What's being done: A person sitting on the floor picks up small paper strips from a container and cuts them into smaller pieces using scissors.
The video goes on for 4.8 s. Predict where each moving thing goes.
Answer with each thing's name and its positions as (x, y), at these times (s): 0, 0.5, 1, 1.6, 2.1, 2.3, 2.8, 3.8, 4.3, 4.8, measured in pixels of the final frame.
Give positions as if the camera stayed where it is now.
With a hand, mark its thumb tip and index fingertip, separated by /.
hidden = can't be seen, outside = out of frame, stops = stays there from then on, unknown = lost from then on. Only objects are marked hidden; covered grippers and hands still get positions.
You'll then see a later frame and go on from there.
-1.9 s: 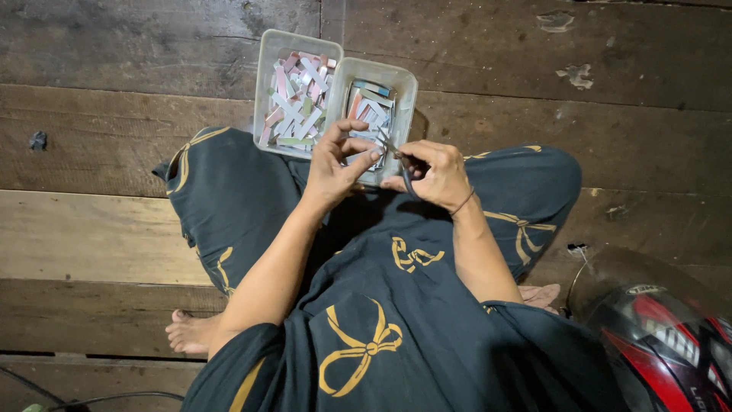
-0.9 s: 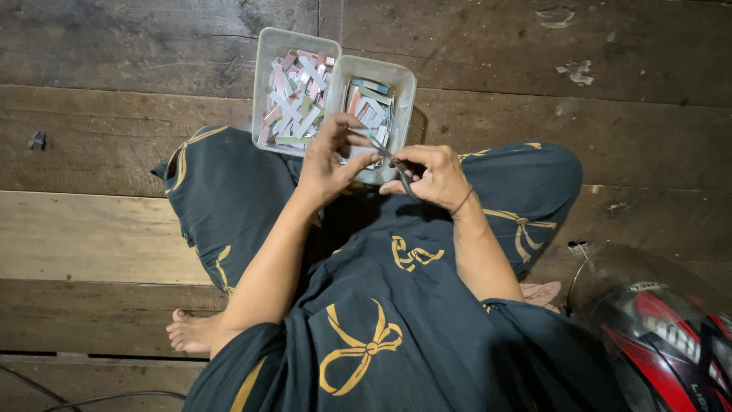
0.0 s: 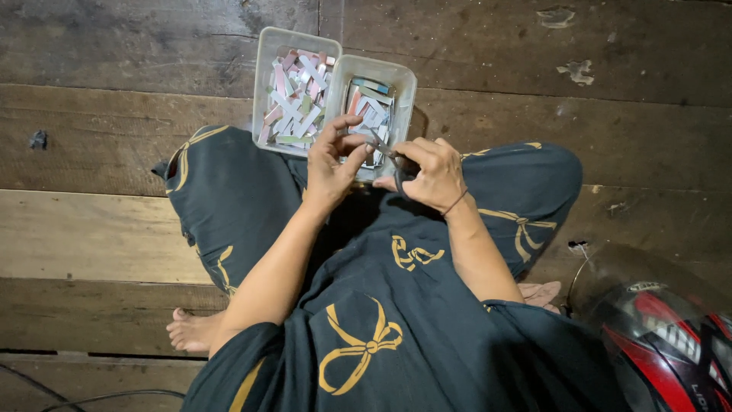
small pale paper strip: (363, 141) (366, 149) (366, 149) (373, 142) (362, 156) (361, 156) (360, 139) (364, 148) stops
left hand: (374, 147)/(364, 118) (377, 155)/(366, 128) (378, 153)/(367, 130) (379, 150)/(376, 134) (370, 158)/(364, 128) (370, 160)/(364, 131) (368, 143)/(344, 120) (375, 151)/(359, 122) (376, 152)/(362, 129) (379, 151)/(359, 131)

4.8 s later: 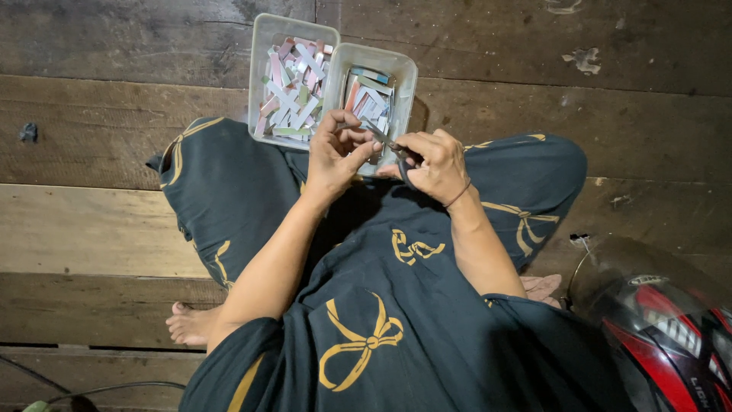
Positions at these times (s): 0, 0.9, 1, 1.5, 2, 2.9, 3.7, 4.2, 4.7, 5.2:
black-handled scissors: (393, 148) (412, 132) (416, 131) (418, 128) (412, 130) (396, 142) (396, 141) (401, 138) (394, 148) (392, 152)
small pale paper strip: (364, 137) (302, 116) (287, 92) hidden hidden hidden hidden hidden hidden hidden
small pale paper strip: hidden hidden hidden hidden (371, 126) (377, 135) (377, 133) (371, 128) (361, 139) (362, 144)
left hand: (379, 144)/(358, 123) (323, 107)/(313, 101) (293, 97)/(288, 89) (360, 127)/(361, 130) (375, 135)/(379, 116) (383, 142)/(383, 128) (386, 143)/(383, 131) (379, 137)/(379, 114) (369, 143)/(368, 108) (370, 149)/(370, 118)
right hand: (376, 169)/(394, 149) (387, 155)/(406, 131) (387, 155)/(408, 129) (390, 145)/(411, 123) (387, 152)/(408, 127) (376, 169)/(400, 139) (378, 167)/(398, 143) (382, 165)/(399, 138) (377, 177)/(396, 148) (379, 179)/(396, 151)

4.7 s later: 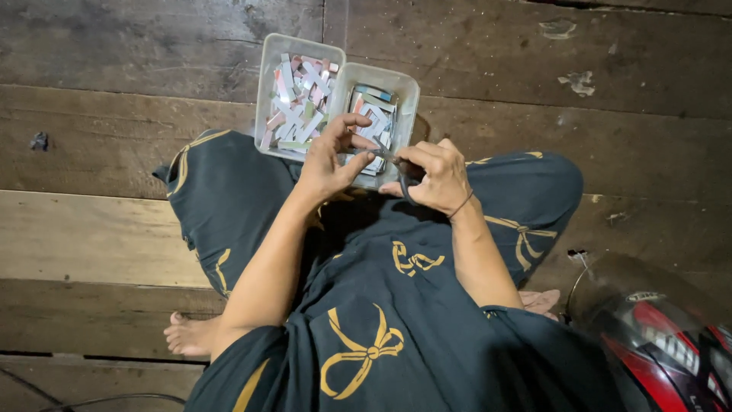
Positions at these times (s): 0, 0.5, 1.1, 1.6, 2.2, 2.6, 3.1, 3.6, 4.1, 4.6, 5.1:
black-handled scissors: (396, 161) (394, 165) (406, 166) (412, 156) (394, 155) (393, 155) (400, 155) (403, 157) (392, 161) stops
small pale paper strip: (365, 152) (365, 157) (368, 141) (362, 134) (370, 146) (371, 146) (375, 145) (373, 145) (362, 155) stops
left hand: (372, 155)/(371, 122) (373, 161)/(374, 132) (364, 140)/(345, 120) (368, 140)/(360, 126) (380, 153)/(370, 126) (382, 156)/(370, 130) (382, 154)/(368, 130) (380, 154)/(368, 127) (375, 159)/(369, 130) stops

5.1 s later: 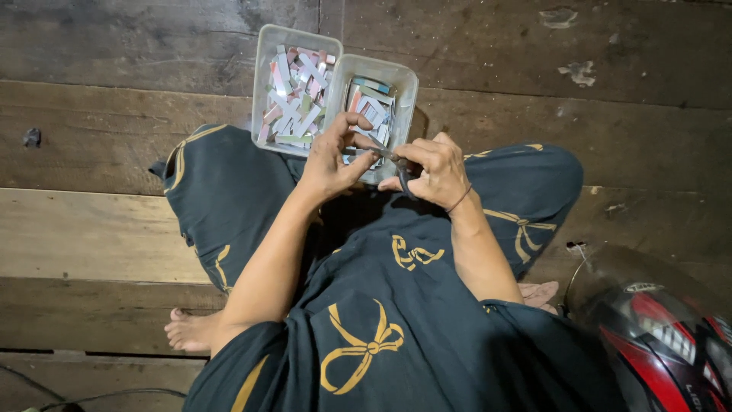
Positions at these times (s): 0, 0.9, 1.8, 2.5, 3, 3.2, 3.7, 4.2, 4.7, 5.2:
black-handled scissors: (393, 158) (421, 160) (410, 168) (405, 176) (393, 182) (394, 183) (392, 182) (395, 176) (392, 182) (390, 185)
small pale paper strip: hidden hidden hidden (376, 144) (364, 161) (367, 164) (363, 163) (362, 150) (356, 164) (353, 174)
left hand: (374, 155)/(369, 128) (371, 125)/(373, 123) (371, 139)/(385, 126) (381, 150)/(374, 118) (375, 173)/(364, 142) (376, 174)/(365, 144) (373, 171)/(360, 147) (374, 166)/(358, 140) (369, 168)/(359, 135) (364, 180)/(365, 144)
right hand: (380, 184)/(397, 159) (400, 166)/(415, 143) (391, 181)/(404, 157) (381, 192)/(397, 168) (366, 206)/(393, 177) (369, 206)/(396, 176) (367, 203)/(392, 179) (369, 196)/(389, 179) (366, 208)/(392, 183) (369, 215)/(394, 185)

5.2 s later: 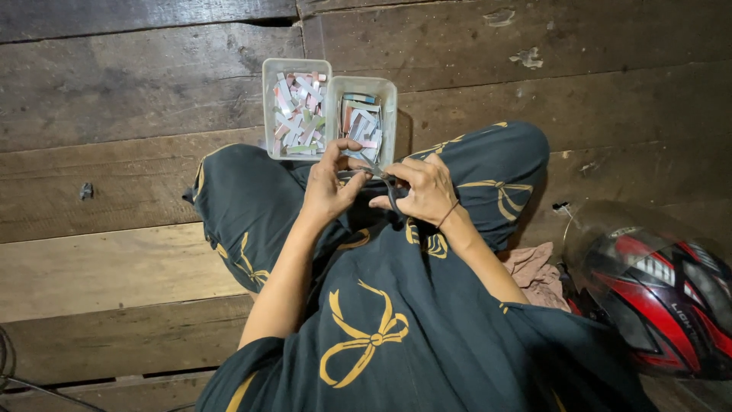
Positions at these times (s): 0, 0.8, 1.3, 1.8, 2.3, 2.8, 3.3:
small pale paper strip: (353, 173) (350, 158) (356, 156) (354, 167) (355, 168) (358, 165) (352, 171)
left hand: (363, 176)/(359, 148) (349, 158)/(337, 149) (354, 159)/(349, 143) (361, 174)/(349, 149) (360, 176)/(351, 153) (365, 172)/(347, 151) (357, 175)/(350, 150)
right hand: (372, 204)/(387, 177) (362, 194)/(369, 181) (364, 200)/(375, 180) (364, 200)/(381, 175) stops

